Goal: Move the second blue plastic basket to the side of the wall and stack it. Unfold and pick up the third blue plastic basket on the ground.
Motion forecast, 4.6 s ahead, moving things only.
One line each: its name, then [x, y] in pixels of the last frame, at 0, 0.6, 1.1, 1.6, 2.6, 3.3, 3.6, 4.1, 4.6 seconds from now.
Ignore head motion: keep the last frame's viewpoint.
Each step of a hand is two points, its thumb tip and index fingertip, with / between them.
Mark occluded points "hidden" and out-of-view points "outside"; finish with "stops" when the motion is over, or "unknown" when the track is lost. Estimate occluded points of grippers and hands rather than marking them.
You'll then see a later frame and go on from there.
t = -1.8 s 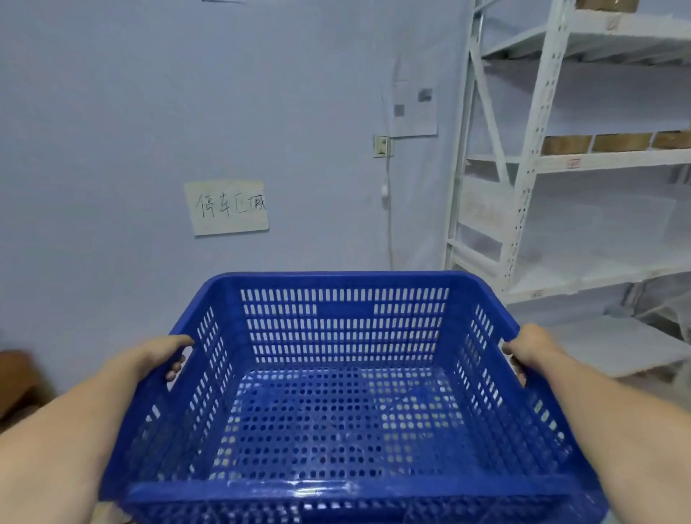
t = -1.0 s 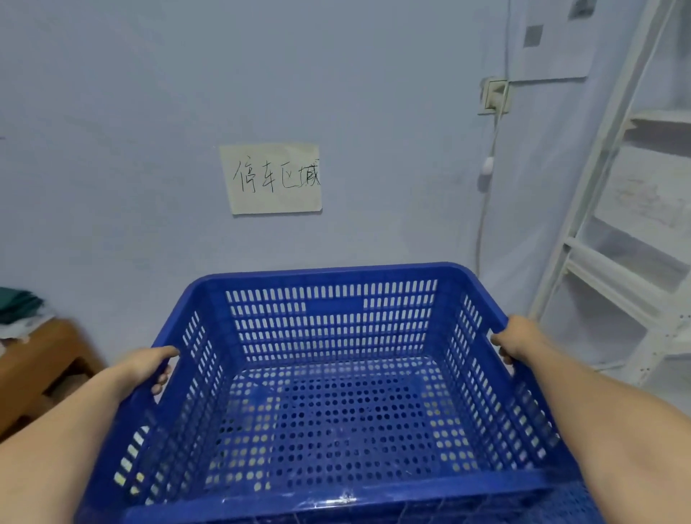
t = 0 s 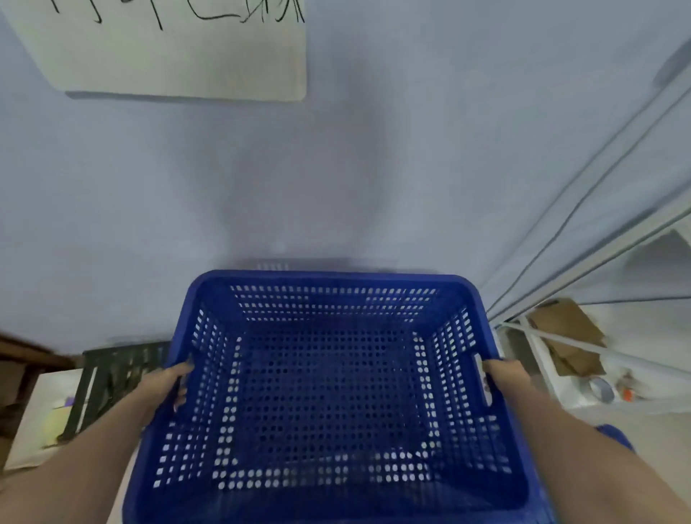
dark blue perforated plastic basket: [329, 394] [326, 411] [336, 410] [334, 409] [332, 365] [590, 518] stops
left hand: [190, 373]/[178, 386] [225, 364]/[222, 376] [227, 356]/[227, 365] [233, 360]/[211, 366] [313, 298]/[302, 281] [649, 267]/[672, 196] outside unknown
right hand: [484, 370]/[488, 377] [452, 354]/[453, 358] [445, 348]/[447, 345] [437, 346]/[446, 344] [463, 295]/[461, 281] outside outside unknown

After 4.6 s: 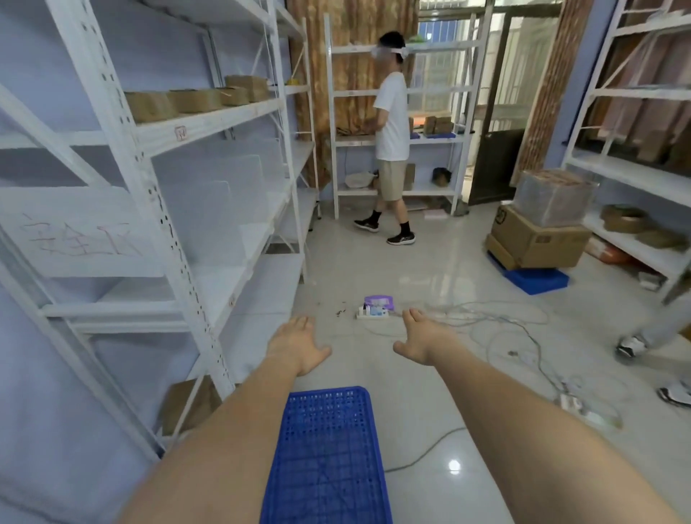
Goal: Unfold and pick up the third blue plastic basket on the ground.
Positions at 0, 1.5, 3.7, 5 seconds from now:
blue perforated plastic basket: [327, 462] [327, 464] [417, 430] [394, 435]
left hand: [330, 343]/[310, 309] [289, 479]/[263, 475] [381, 439]/[378, 444] [377, 404]/[361, 402]
right hand: [394, 342]/[406, 308] [376, 475]/[378, 478] [389, 457]/[391, 457] [402, 436]/[409, 437]

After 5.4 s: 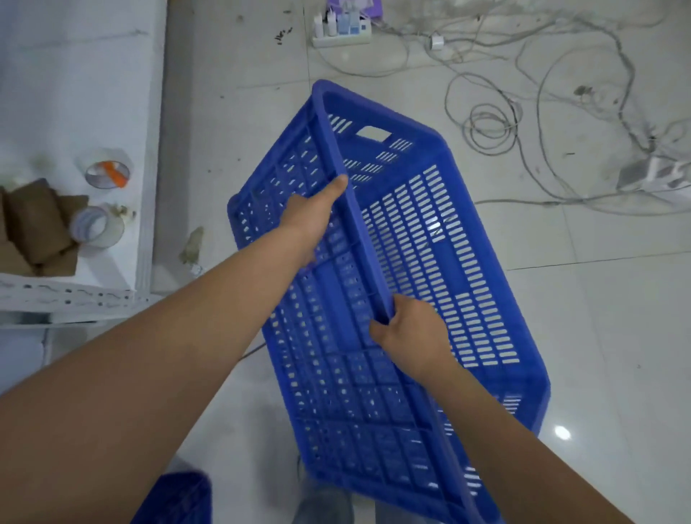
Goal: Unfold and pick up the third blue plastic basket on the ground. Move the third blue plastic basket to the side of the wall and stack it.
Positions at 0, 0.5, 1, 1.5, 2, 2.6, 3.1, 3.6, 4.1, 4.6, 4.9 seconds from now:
blue perforated plastic basket: [383, 303] [358, 293] [336, 302] [331, 319] [333, 328] [327, 329] [334, 335] [322, 392] hidden hidden hidden
left hand: [341, 167]/[308, 197] [267, 304]/[264, 309] [293, 398]/[290, 400] [277, 422]/[276, 415] [259, 436]/[255, 446] [196, 364]/[164, 369] [204, 354]/[204, 361] [70, 339]/[28, 367] unknown
right hand: [369, 318]/[390, 328] [367, 347]/[365, 347] [386, 363]/[369, 356] [372, 411]/[358, 393] [366, 443]/[362, 424] [473, 317]/[496, 304] [468, 312]/[471, 315] [662, 330]/[685, 347] unknown

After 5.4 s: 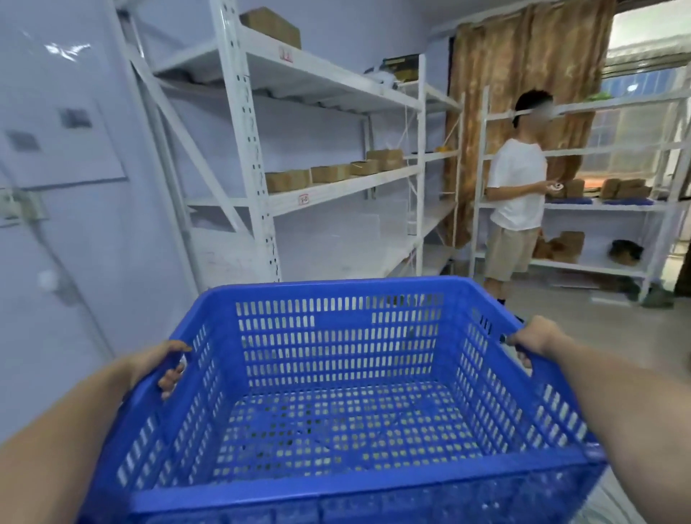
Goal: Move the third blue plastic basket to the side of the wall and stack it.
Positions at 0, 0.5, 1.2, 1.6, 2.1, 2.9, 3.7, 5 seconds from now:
blue perforated plastic basket: [343, 411] [187, 504] outside outside outside outside outside outside
left hand: [185, 354]/[171, 369] outside unknown
right hand: [512, 349]/[525, 363] [381, 365]/[392, 378] [146, 451]/[147, 468] [97, 463]/[104, 477] [73, 465]/[84, 469] [54, 479]/[61, 491] [49, 473]/[60, 484] [58, 477]/[71, 485]

